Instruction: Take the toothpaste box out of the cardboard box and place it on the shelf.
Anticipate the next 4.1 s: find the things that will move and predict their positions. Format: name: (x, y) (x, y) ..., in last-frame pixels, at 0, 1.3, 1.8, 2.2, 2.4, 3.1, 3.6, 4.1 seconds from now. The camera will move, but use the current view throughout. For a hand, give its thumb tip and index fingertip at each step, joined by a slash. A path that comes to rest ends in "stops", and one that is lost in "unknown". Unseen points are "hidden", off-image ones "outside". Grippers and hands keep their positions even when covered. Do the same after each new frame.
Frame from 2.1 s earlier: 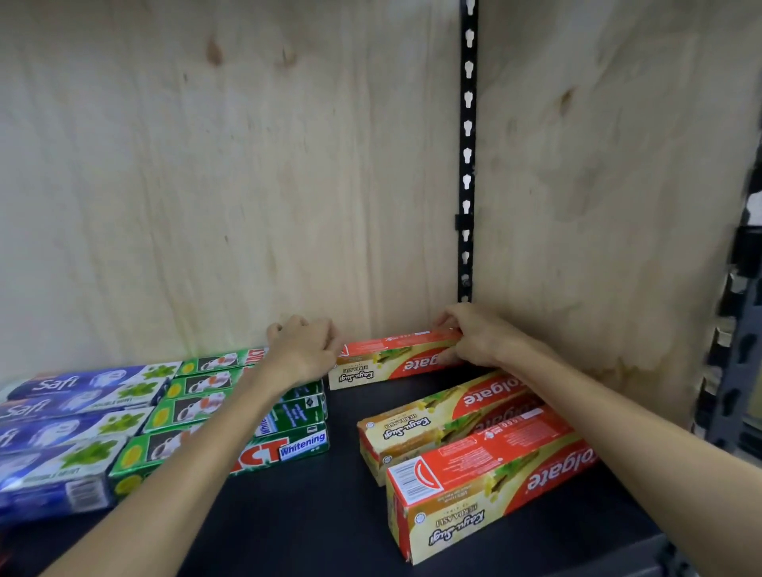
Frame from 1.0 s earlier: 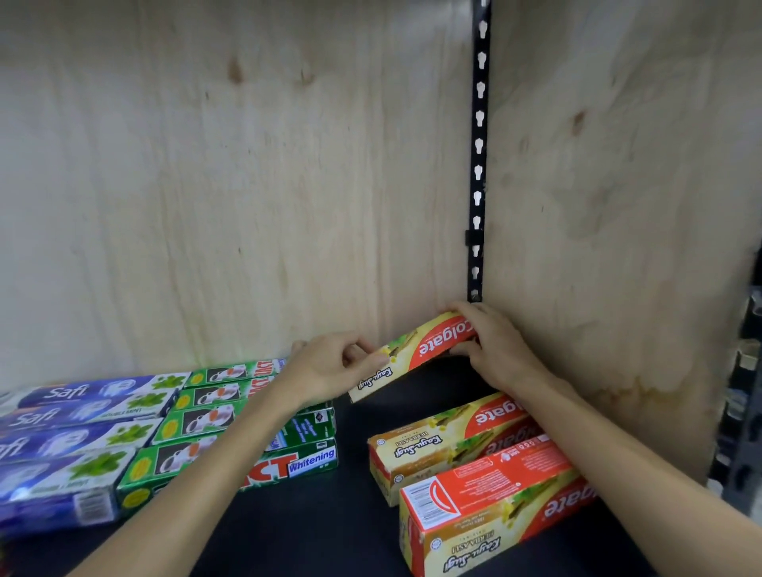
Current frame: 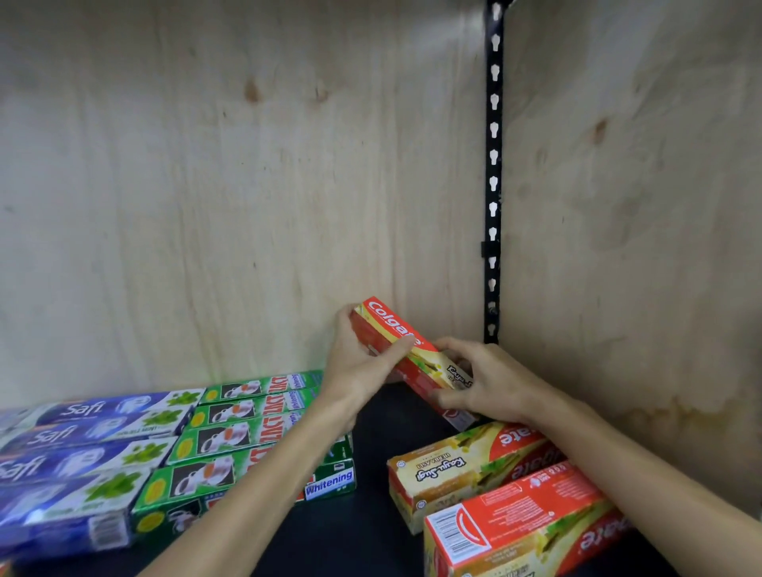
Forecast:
red and gold Colgate toothpaste box: (413, 360) (399, 377) (401, 377) (410, 376) stops
red and gold Colgate toothpaste box: (479, 460) (479, 460) (479, 460) (479, 460) (474, 459) (460, 421) (454, 422) (424, 378)
left hand: (413, 338)/(368, 304) (367, 387)/(344, 365) (372, 382)/(353, 366) (436, 430)/(427, 412) (461, 458)/(462, 437) (412, 410)/(408, 388) (406, 418)/(393, 377) (380, 380)/(350, 331)
right hand: (428, 397)/(422, 348) (432, 385)/(446, 327) (429, 379)/(447, 330) (448, 395)/(460, 361) (465, 404)/(471, 385) (526, 403)/(482, 371) (479, 434)/(470, 382) (461, 390)/(460, 336)

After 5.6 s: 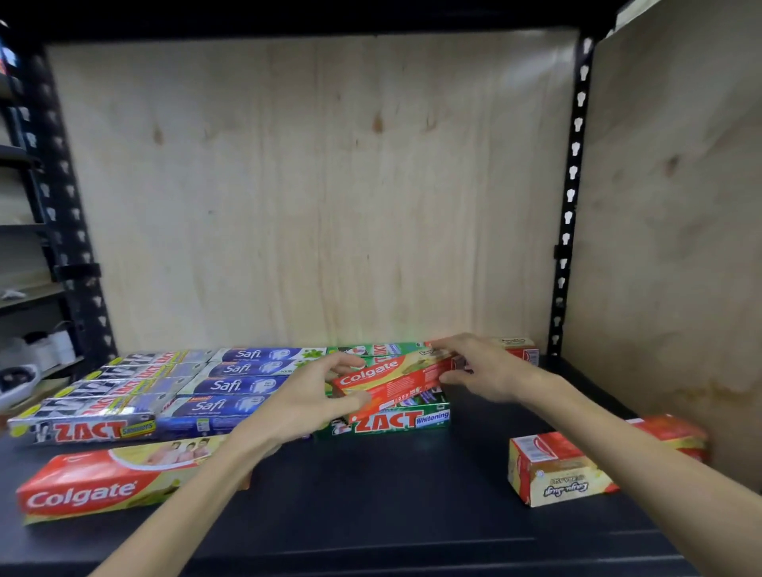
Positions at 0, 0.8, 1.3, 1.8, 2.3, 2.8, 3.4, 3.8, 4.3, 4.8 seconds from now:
red and gold Colgate toothpaste box: (396, 376) (500, 372) (488, 365) stops
red and gold Colgate toothpaste box: (595, 462) (595, 462) (595, 462) (595, 462) (571, 457) (418, 450) (417, 451) (414, 453) (409, 470) (415, 522)
left hand: (370, 397)/(366, 364) (474, 376)/(456, 355) (458, 372)/(439, 341) (488, 360)/(477, 346) (543, 472)/(531, 450) (348, 445)/(356, 418) (341, 457)/(346, 423) (335, 444)/(331, 427) (355, 461)/(343, 436) (373, 522)/(348, 492)
right hand: (441, 377)/(433, 340) (543, 375)/(538, 351) (525, 368)/(526, 329) (527, 362)/(536, 334) (599, 427)/(589, 427) (490, 448)/(489, 422) (499, 463)/(488, 418) (507, 451)/(489, 424) (487, 504)/(487, 461) outside/(479, 528)

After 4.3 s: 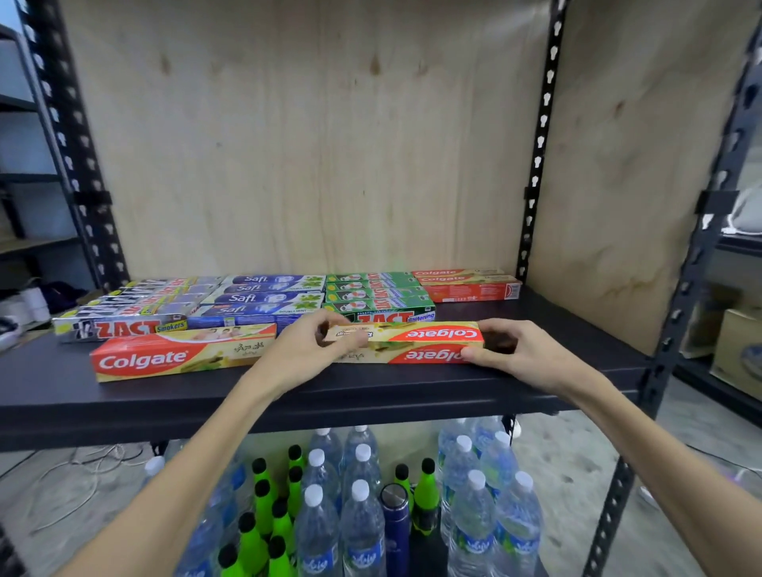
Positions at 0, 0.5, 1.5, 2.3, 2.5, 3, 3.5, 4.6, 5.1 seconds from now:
red and gold Colgate toothpaste box: (405, 344) (412, 359) (500, 340) (478, 297) stops
red and gold Colgate toothpaste box: (183, 352) (183, 352) (183, 352) (183, 352) (183, 352) (183, 352) (183, 352) (285, 352) (352, 340)
left hand: (365, 331)/(351, 323) (384, 356)/(362, 345) (469, 348)/(472, 323) (464, 293)/(435, 279) (460, 292)/(429, 278) (456, 289)/(432, 270) (416, 319)/(386, 272) (190, 373)/(187, 347) (277, 338)/(277, 339)
right hand: (464, 354)/(464, 335) (454, 378)/(459, 360) (539, 345)/(549, 320) (506, 305)/(520, 288) (504, 305)/(523, 281) (503, 297)/(526, 264) (450, 328)/(473, 289) (319, 360)/(321, 332) (403, 337)/(399, 332)

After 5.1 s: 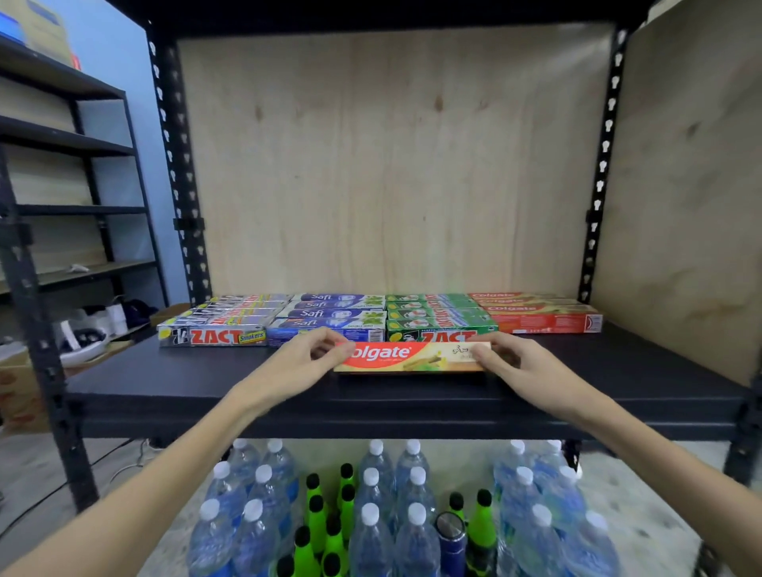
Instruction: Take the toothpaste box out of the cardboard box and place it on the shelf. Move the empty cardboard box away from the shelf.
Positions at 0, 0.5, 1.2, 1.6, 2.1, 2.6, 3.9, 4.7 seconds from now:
red and gold Colgate toothpaste box: (413, 357) (413, 358) (439, 361) (551, 361) (548, 342) (537, 336) (548, 330) (548, 330)
left hand: (354, 348)/(351, 349) (354, 349)/(352, 341) (383, 365)/(381, 343) (514, 357)/(501, 339) (529, 338)/(513, 319) (517, 335)/(492, 304) (510, 360)/(478, 324) outside
right hand: (473, 352)/(467, 348) (474, 340)/(470, 341) (494, 359)/(501, 341) (623, 362)/(623, 344) (614, 336)/(620, 316) (597, 328)/(596, 303) (595, 379)/(618, 336) outside

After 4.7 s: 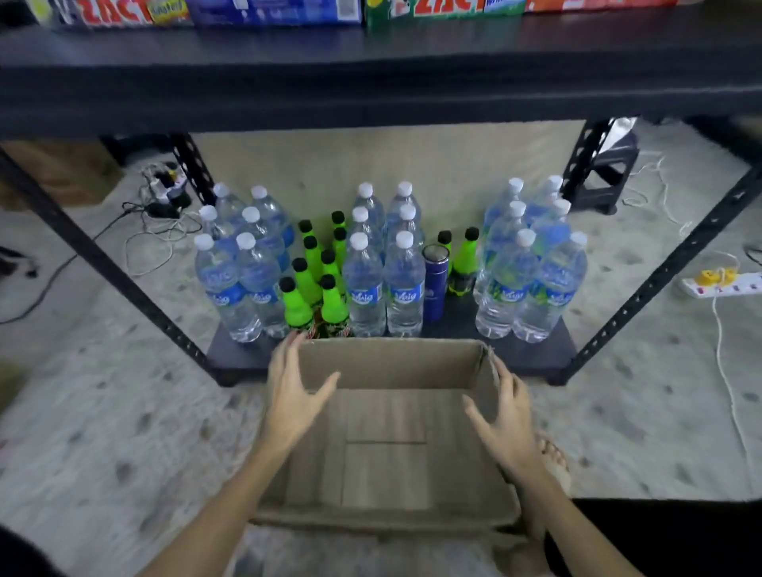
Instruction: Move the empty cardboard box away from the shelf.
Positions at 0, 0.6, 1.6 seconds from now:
open brown cardboard box: (388, 435) (377, 434) (127, 512)
left hand: (338, 372)/(306, 336) (282, 431)/(271, 396) (17, 572)/outside
right hand: (466, 396)/(496, 357) (472, 430)/(485, 381) (240, 446)/(233, 380)

